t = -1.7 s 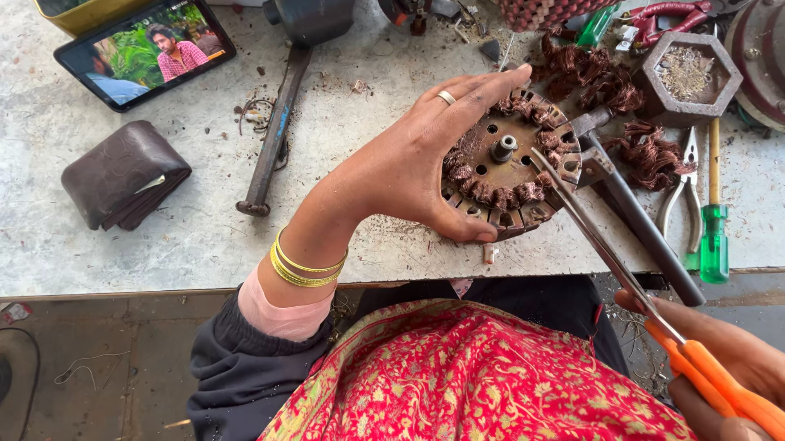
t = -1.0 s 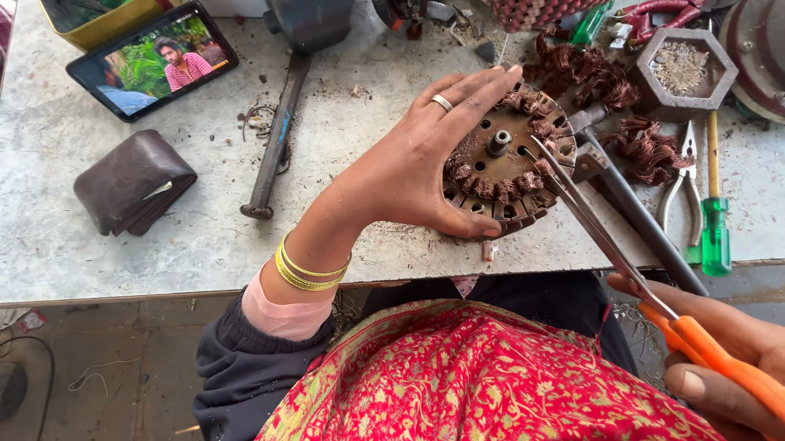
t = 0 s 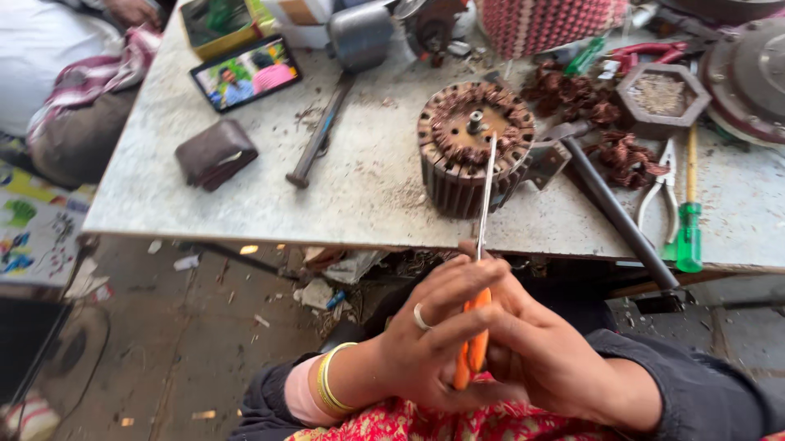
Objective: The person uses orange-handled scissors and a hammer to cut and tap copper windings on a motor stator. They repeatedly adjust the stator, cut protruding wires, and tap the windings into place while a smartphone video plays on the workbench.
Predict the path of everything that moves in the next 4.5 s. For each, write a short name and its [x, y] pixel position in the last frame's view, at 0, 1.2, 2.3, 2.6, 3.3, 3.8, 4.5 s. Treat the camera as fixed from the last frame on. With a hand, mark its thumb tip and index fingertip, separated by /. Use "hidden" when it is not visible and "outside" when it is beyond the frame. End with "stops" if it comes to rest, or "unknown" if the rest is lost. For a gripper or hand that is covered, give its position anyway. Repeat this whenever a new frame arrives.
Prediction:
orange-handled scissors: [480, 255] [498, 231] [489, 227] [490, 225] [478, 224] [470, 228] [483, 223]
claw hammer: [605, 198] [648, 189] [627, 202] outside [614, 187] [646, 188] [783, 231]
left hand: [513, 404]/[506, 315] [490, 330]/[481, 280] [471, 299]/[482, 297] [470, 296]/[481, 294] [458, 292]/[461, 286] [445, 286]/[444, 282] [455, 283]/[453, 272]
right hand: [490, 306]/[464, 259] [654, 220]/[677, 201] [634, 250]/[657, 194] [687, 256]/[752, 202] [609, 254]/[636, 206] [638, 256]/[668, 211] [633, 241]/[662, 187]

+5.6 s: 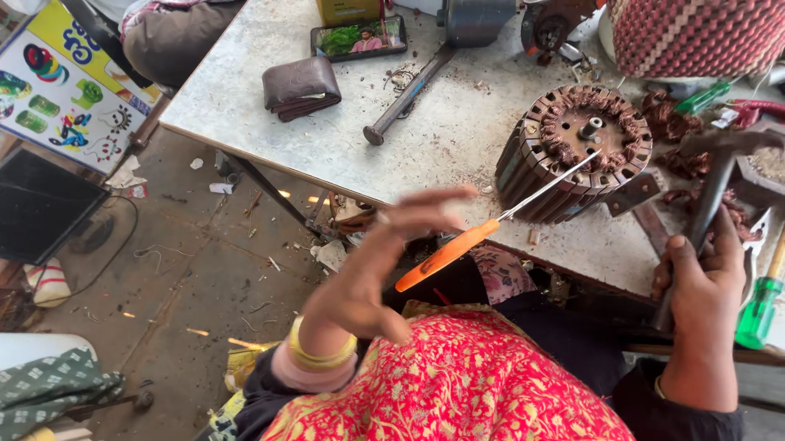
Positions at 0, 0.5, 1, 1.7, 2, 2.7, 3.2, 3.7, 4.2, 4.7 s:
claw hammer: [703, 214] [712, 213] [715, 210] [708, 210] [706, 213] [699, 211] [701, 216] [715, 224] [717, 220] outside
black smartphone: [358, 39] [358, 39] [376, 20] [372, 3] stops
left hand: [401, 337]/[442, 224] [354, 48]/outside [355, 52]/outside [340, 22]/outside [346, 26]/outside [399, 322]/[408, 192] [461, 307]/[478, 245] [448, 290]/[478, 248] [448, 287]/[476, 255] [451, 291]/[480, 256]
right hand: [679, 238]/[718, 206] [687, 239]/[727, 204] [691, 238]/[735, 200] [683, 239]/[723, 203] [682, 240]/[719, 207] [675, 240]/[712, 202] [677, 240]/[718, 202] [674, 254]/[737, 216] [663, 285]/[679, 271] [671, 296]/[717, 257]

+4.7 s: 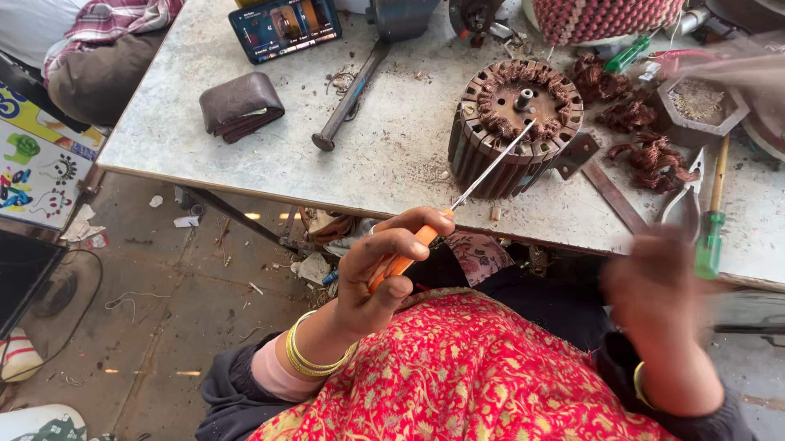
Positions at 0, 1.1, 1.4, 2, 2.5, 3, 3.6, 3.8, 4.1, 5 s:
claw hammer: [699, 159] [737, 292] [623, 163] hidden hidden [595, 166] [648, 166] stops
black smartphone: [286, 27] [286, 27] [286, 27] [286, 27] [286, 27] [286, 27] [286, 27] [290, 45] [293, 43] [294, 38]
left hand: [399, 288]/[421, 250] [389, 289]/[415, 253] [391, 292]/[417, 258] [388, 290]/[417, 254] [383, 288]/[413, 254] [379, 291]/[416, 240] [267, 59]/[228, 17] [277, 72]/[244, 26] [276, 79]/[246, 31] [276, 81]/outside
right hand: [613, 251]/[642, 208] [637, 267]/[647, 250] [640, 257]/[643, 255] [636, 258]/[649, 245] [615, 263]/[642, 212] [585, 229]/[613, 168] [632, 203]/[667, 156] stops

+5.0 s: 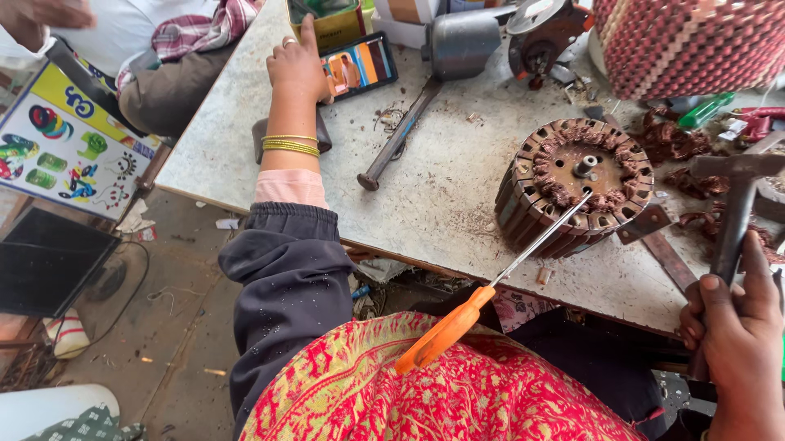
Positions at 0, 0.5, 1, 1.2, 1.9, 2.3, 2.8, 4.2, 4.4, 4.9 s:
claw hammer: [729, 243] [726, 240] [719, 242] [716, 243] [722, 246] [731, 249] [708, 251] [670, 259] [722, 264] [714, 243]
left hand: [327, 100]/[301, 11] [322, 91]/[308, 31] [318, 84]/[304, 33] [320, 83]/[302, 29] [351, 110]/[297, 56] [424, 404]/[418, 280] [438, 396]/[448, 331] [445, 361]/[458, 332] [460, 375]/[465, 330] [473, 417]/[462, 338]
right hand: [708, 282]/[753, 235] [705, 280]/[749, 233] [699, 277]/[745, 232] [697, 278]/[742, 232] [698, 277]/[741, 229] [707, 281]/[752, 233] [681, 281]/[730, 233] [652, 306]/[696, 245] [704, 302]/[752, 255] [720, 280]/[732, 235]

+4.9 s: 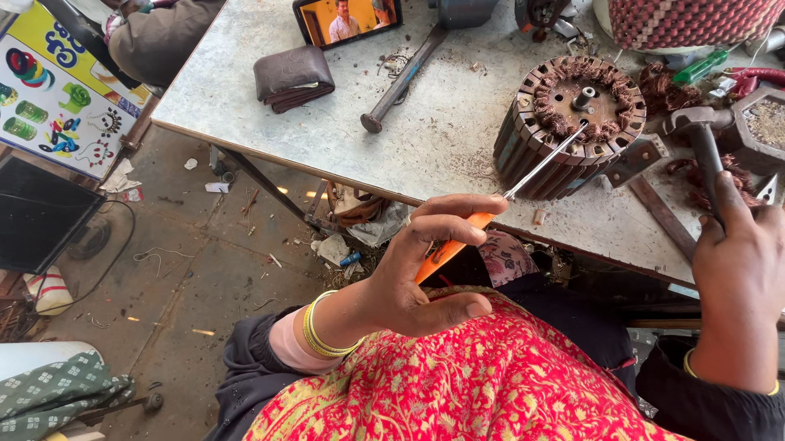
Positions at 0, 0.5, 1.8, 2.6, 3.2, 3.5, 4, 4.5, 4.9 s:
orange-handled scissors: [507, 195] [510, 193] [474, 181] [476, 184] [513, 211] [548, 225] [619, 228] [633, 226] [692, 217]
claw hammer: [714, 184] [700, 192] [697, 201] stops
left hand: [484, 313]/[478, 236] [489, 290]/[478, 234] [370, 170]/[392, 151] [386, 185]/[394, 159] [508, 314]/[529, 257] [562, 367]/[582, 294] outside/[749, 343] [599, 184]/[571, 57] [579, 178]/[536, 53]
right hand: [715, 225]/[730, 180] [681, 199]/[732, 160] [568, 176]/[658, 70] [567, 174]/[658, 71] [565, 173]/[656, 71] [613, 205]/[695, 143] [735, 315]/[684, 267] [719, 308]/[678, 261] [766, 255]/[724, 211]

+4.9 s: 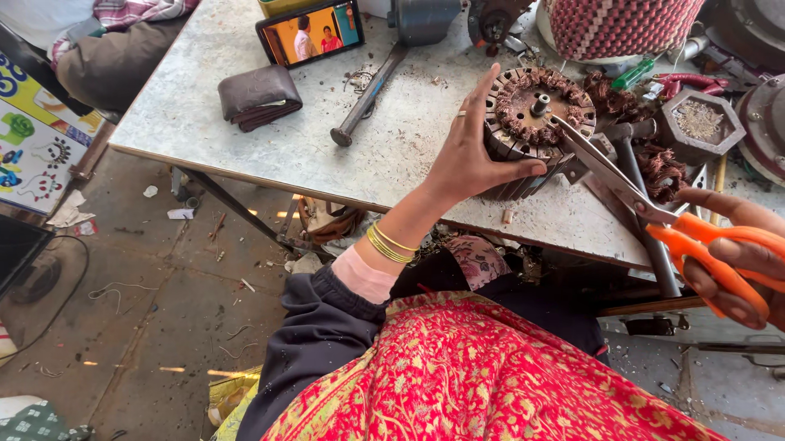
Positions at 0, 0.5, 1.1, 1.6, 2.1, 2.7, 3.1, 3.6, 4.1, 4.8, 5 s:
orange-handled scissors: [642, 208] [642, 222] [721, 217] [686, 221] [674, 216] [654, 208] [630, 221] [685, 230] [652, 232] [684, 227] [677, 228]
right hand: [704, 234]/[667, 200] [688, 250]/[670, 226] [732, 298]/[742, 238] [694, 299]/[714, 225] [672, 298]/[701, 223] [677, 286]/[686, 222] [629, 297]/[650, 226] [693, 309]/[732, 231] [678, 313]/[685, 245] [719, 310]/[705, 240] [705, 309]/[703, 240]

